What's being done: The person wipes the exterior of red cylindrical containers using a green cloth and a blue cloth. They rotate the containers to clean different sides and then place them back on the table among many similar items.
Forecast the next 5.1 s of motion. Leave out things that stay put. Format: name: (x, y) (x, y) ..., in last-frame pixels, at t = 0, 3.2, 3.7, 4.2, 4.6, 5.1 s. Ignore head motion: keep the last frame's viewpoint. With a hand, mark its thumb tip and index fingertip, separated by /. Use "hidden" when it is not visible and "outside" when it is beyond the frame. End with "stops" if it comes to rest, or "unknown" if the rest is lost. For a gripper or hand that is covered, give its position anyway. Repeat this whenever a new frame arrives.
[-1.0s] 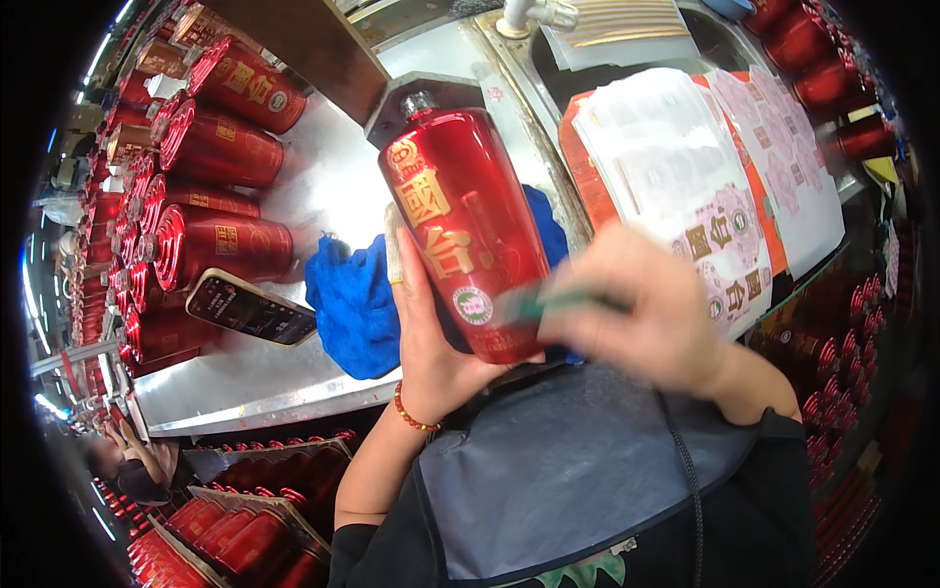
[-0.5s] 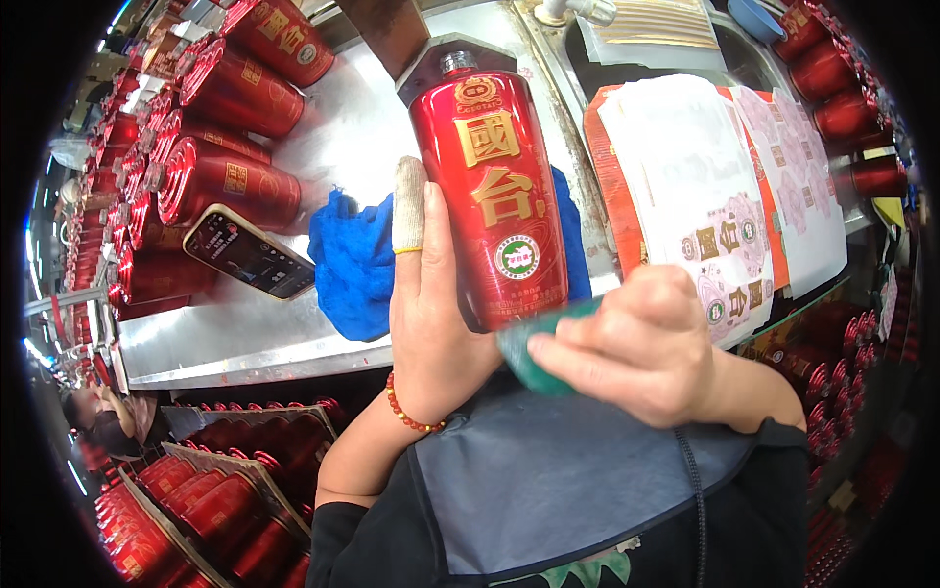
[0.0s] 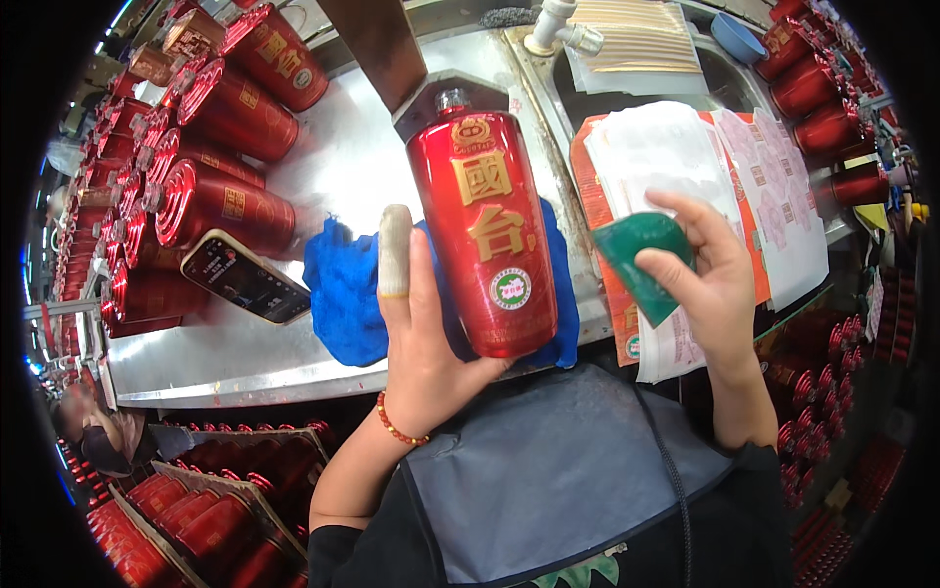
red bottle with gold lettering: (486, 232) (460, 231) (460, 231) (460, 231) (467, 203) (481, 230)
green squeegee: (643, 253) (823, 237) (812, 232) (814, 234) (815, 215) (722, 118)
translucent pink decal with gold print: hidden hidden hidden hidden (791, 160) (692, 97)
right hand: (634, 261)/(633, 215) (813, 190)/(812, 218) (795, 206)/(805, 216) (803, 204)/(806, 205) (802, 157)/(807, 160) (702, 93)/(704, 91)

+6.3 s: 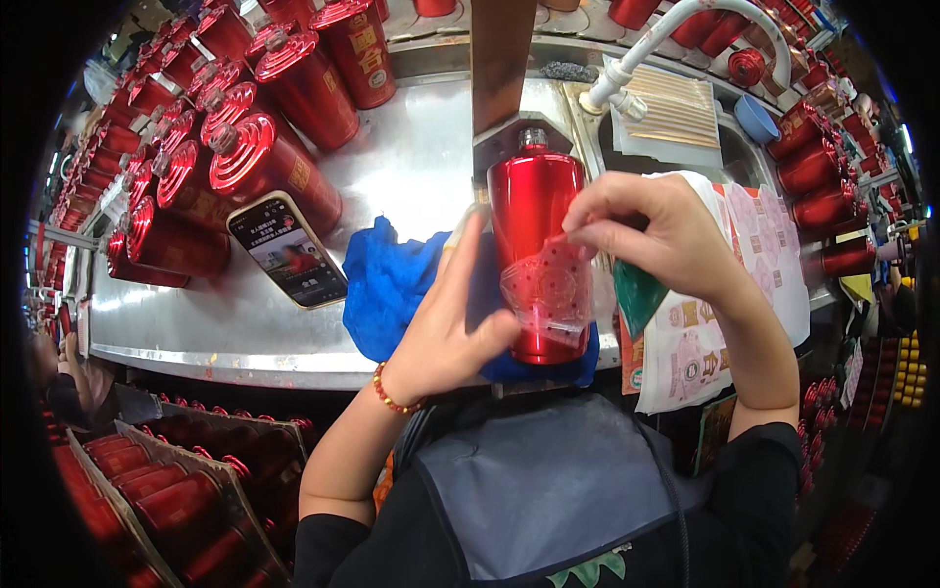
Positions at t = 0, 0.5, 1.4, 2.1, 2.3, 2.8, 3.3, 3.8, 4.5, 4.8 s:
red bottle with gold lettering: (539, 243) (533, 251) (518, 254) stops
green squeegee: (637, 293) (638, 268) (622, 351) (618, 338) (618, 339) (618, 343) (616, 346) (621, 337) stops
translucent pink decal with gold print: (548, 287) (547, 259) (538, 272) (541, 269) (541, 271) stops
left hand: (523, 326)/(472, 211) (540, 282)/(480, 210) (519, 287)/(501, 231) (531, 287)/(511, 233) (529, 289)/(509, 232) (522, 283)/(501, 234) stops
right hand: (584, 234)/(577, 227) (592, 191)/(583, 164) (576, 304)/(564, 229) (576, 289)/(559, 229) (576, 294)/(562, 231) (572, 296)/(560, 230) (568, 297)/(559, 230) (578, 285)/(562, 231) stops

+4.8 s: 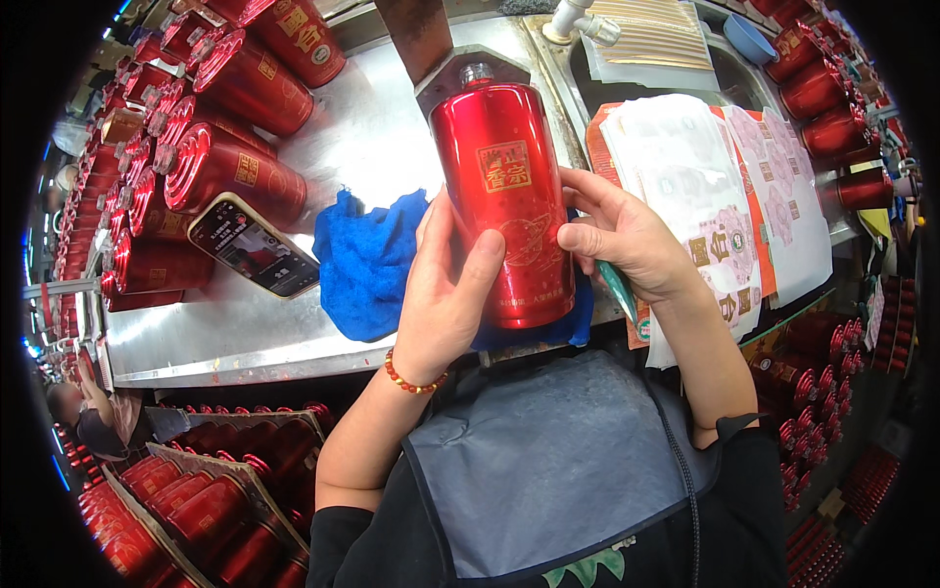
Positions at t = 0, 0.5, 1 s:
green squeegee: (617, 290) (621, 292) (627, 165)
left hand: (496, 238)/(472, 184) (536, 287)/(463, 185) (541, 292)/(465, 187)
right hand: (557, 232)/(539, 174) (555, 242)/(542, 172) (625, 148)/(603, 118)

